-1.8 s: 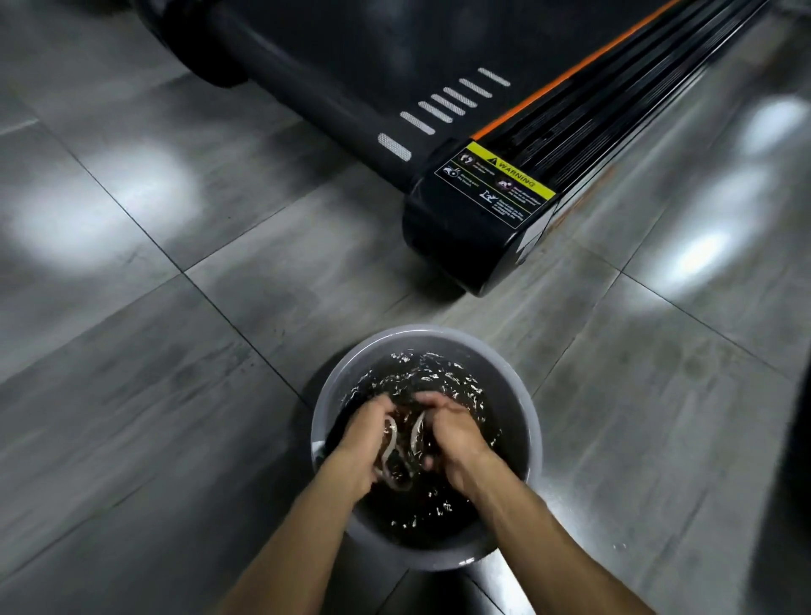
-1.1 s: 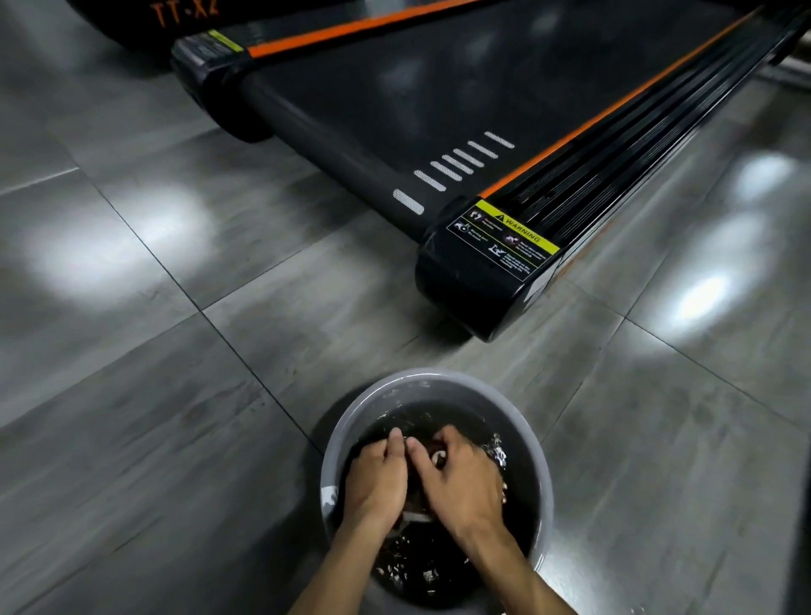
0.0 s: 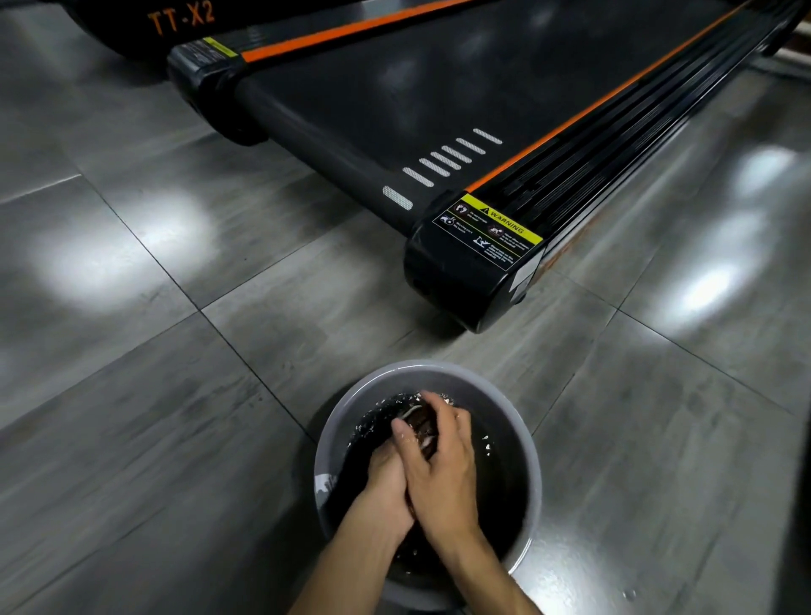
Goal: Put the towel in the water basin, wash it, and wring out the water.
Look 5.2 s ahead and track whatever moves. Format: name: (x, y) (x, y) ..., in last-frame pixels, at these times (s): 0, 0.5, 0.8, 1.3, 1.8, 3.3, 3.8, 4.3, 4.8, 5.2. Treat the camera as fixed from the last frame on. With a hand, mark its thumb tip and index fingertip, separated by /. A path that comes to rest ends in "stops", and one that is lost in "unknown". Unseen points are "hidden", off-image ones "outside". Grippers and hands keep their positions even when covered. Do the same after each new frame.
brown towel with white trim: (418, 429) (412, 464) (413, 473) (423, 480) (416, 469) (437, 437) (451, 475) (436, 454) (445, 475) (446, 398)
left hand: (412, 424)/(438, 427) (401, 484)/(402, 441) (403, 430)/(421, 450) (412, 422)/(417, 458) (403, 483)/(403, 452) (449, 478)/(453, 457) (443, 455)/(461, 433) (434, 478)/(428, 470) (452, 496)/(445, 492) (416, 412)/(445, 373)
right hand: (392, 428)/(412, 398) (432, 480)/(429, 441) (427, 456)/(404, 434) (427, 432)/(436, 443) (445, 486)/(438, 437) (455, 384)/(464, 386) (438, 480)/(414, 484) (440, 456)/(426, 428) (441, 442)/(437, 434) (440, 437)/(457, 384)

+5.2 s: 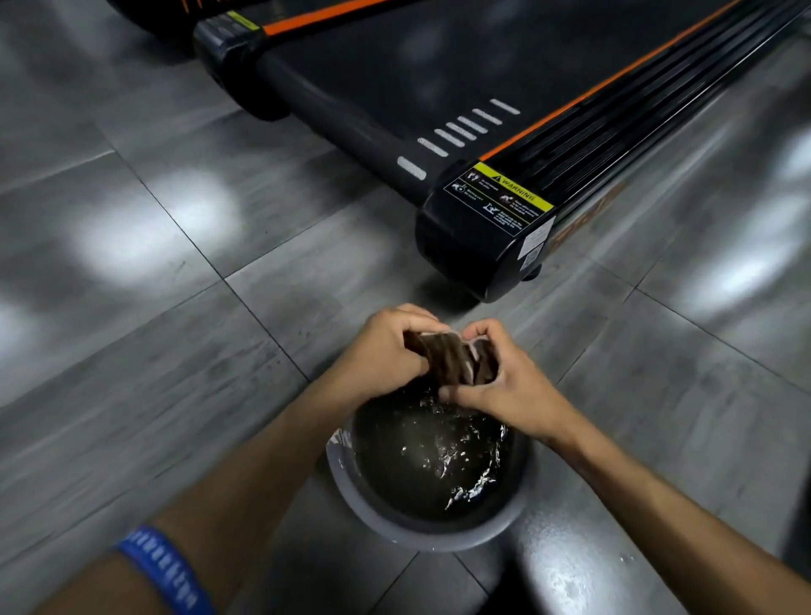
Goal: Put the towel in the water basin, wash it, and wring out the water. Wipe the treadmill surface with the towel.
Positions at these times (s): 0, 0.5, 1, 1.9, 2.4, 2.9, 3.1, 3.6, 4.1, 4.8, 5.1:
brown towel with white trim: (450, 358) (461, 289) (485, 290) (411, 254) (313, 178) outside hidden outside outside outside (345, 13)
left hand: (421, 369)/(450, 334) (385, 299)/(403, 293) (393, 237)/(438, 262) (343, 175)/(332, 244) (125, 67)/(124, 82) outside unknown
right hand: (442, 393)/(461, 344) (517, 267)/(498, 250) (513, 157)/(488, 148) (445, 248)/(436, 226) (477, 111)/(495, 100) outside outside outside outside (339, 10)/(376, 20) outside

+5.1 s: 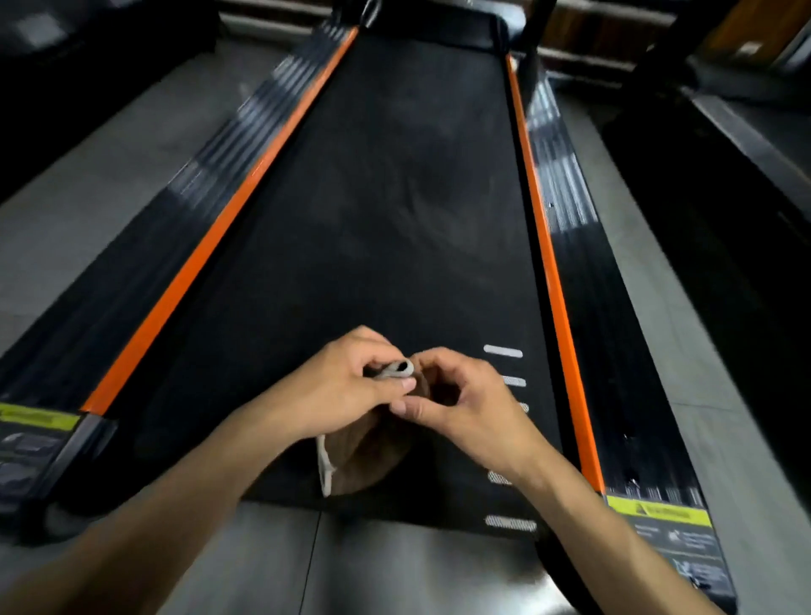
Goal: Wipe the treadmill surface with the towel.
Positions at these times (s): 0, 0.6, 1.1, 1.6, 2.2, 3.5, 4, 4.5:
brown towel with white trim: (370, 437) (432, 413) (423, 252) (388, 399) (388, 431) (458, 323) (490, 238) (456, 232)
left hand: (417, 381)/(410, 389) (374, 391)/(376, 385) (374, 247)/(374, 236) (354, 417)/(352, 396) (351, 454)/(358, 453) (380, 355)/(368, 285) stops
right hand: (391, 399)/(406, 387) (474, 338)/(447, 324) (487, 243)/(479, 237) (438, 401)/(442, 385) (432, 455)/(428, 460) (455, 334)/(436, 310) (480, 241)/(470, 227) (454, 242)/(437, 230)

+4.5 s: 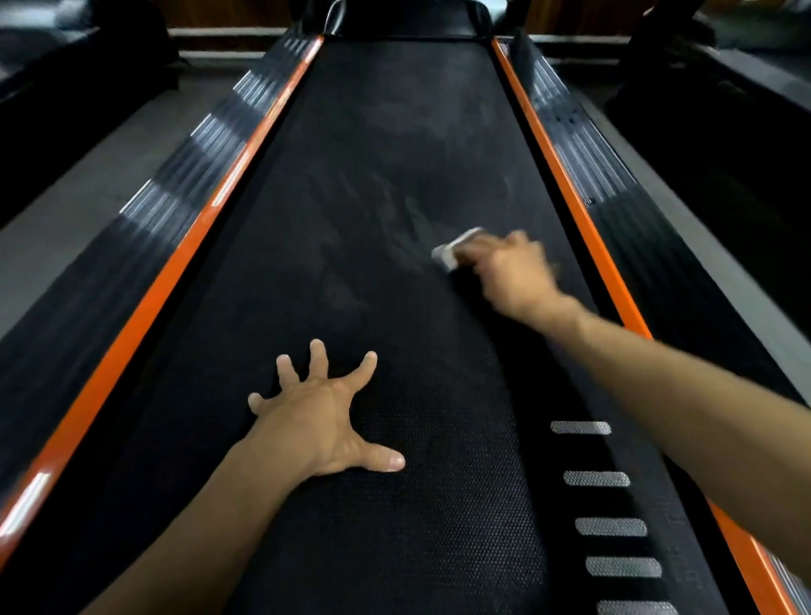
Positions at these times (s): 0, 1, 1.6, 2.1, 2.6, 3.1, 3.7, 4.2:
brown towel with white trim: (479, 254) (560, 272) (641, 557) outside outside outside outside outside
left hand: (400, 464)/(375, 350) (401, 464)/(375, 350) (402, 455)/(367, 377) (330, 526)/(337, 467) (185, 593)/(214, 523) outside/(102, 598) outside outside
right hand: (478, 268)/(452, 255) (561, 292)/(548, 267) outside/(620, 559) outside outside outside outside outside

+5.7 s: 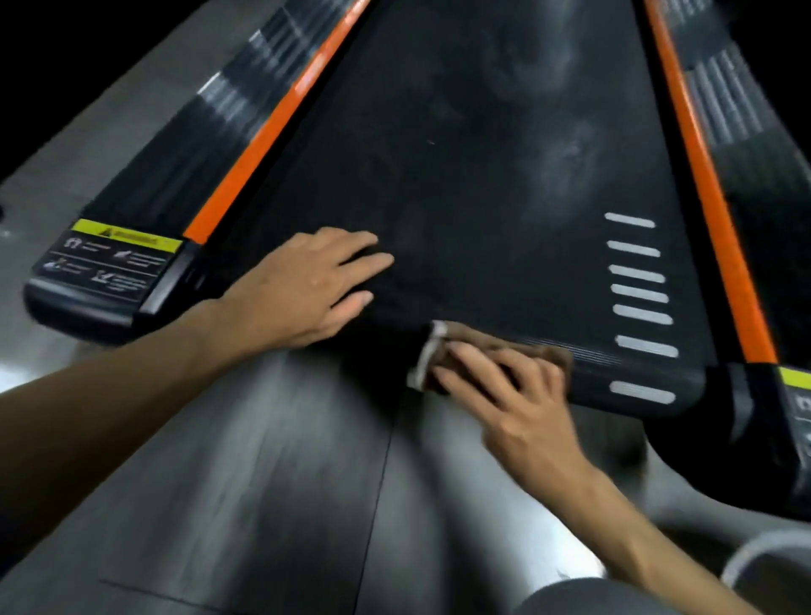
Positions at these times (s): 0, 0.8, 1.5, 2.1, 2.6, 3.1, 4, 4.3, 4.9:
brown towel with white trim: (484, 359) (612, 372) (624, 355) (375, 283) (521, 120) (442, 103) (429, 52) (326, 117) (339, 158)
left hand: (372, 295)/(383, 257) (411, 291)/(417, 255) (432, 292)/(431, 264) (314, 234)/(307, 198) (361, 221)/(332, 181) (360, 224)/(314, 207) (356, 229)/(314, 226) stops
right hand: (510, 393)/(463, 359) (618, 422)/(603, 364) (629, 408)/(617, 343) (399, 308)/(348, 289) (504, 123)/(494, 111) (447, 116)/(414, 103) (419, 63)/(407, 56) (345, 126)/(320, 125) (362, 174)/(327, 165)

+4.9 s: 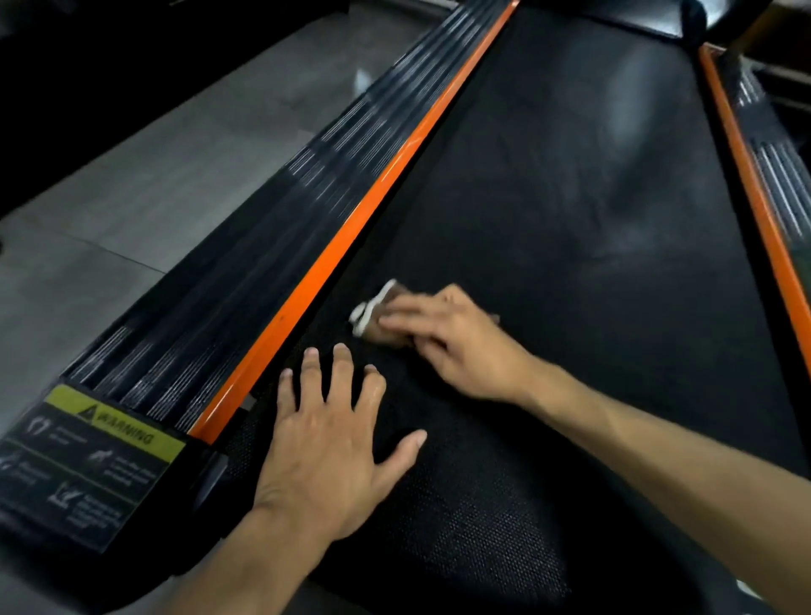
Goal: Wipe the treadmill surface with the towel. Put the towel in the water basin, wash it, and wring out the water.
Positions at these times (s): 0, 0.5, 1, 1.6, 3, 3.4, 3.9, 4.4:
brown towel with white trim: (399, 317) (483, 269) (361, 339) (497, 573) outside outside outside outside
left hand: (411, 430)/(355, 394) (389, 411)/(361, 371) (247, 404)/(259, 380) (430, 469)/(435, 444) (606, 614)/(623, 534) outside outside outside
right hand: (423, 341)/(384, 324) (477, 290)/(436, 256) (368, 363)/(319, 333) outside/(458, 571) outside outside outside outside

